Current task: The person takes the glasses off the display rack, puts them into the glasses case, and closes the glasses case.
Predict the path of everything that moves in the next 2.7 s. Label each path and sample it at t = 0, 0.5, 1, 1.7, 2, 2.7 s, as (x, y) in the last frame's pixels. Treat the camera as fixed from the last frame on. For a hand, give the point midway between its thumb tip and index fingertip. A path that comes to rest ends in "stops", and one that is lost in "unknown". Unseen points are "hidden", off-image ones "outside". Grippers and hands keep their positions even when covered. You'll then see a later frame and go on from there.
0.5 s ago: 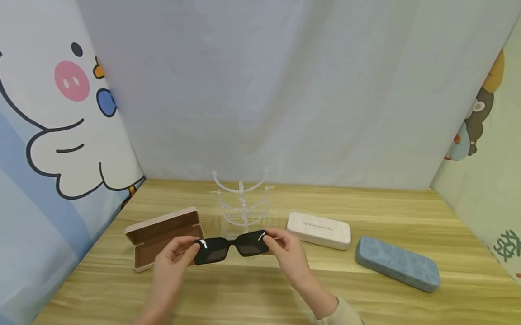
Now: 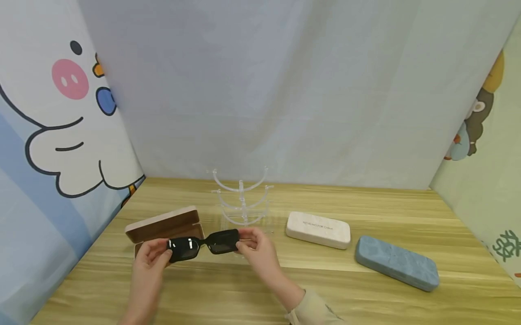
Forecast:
black sunglasses: (203, 245) (183, 242) (173, 240) (168, 241) stops
left hand: (174, 240) (154, 238) (146, 239) (145, 245) (139, 239) (139, 232)
right hand: (235, 233) (214, 229) (204, 225) (197, 224) (200, 217) (194, 214)

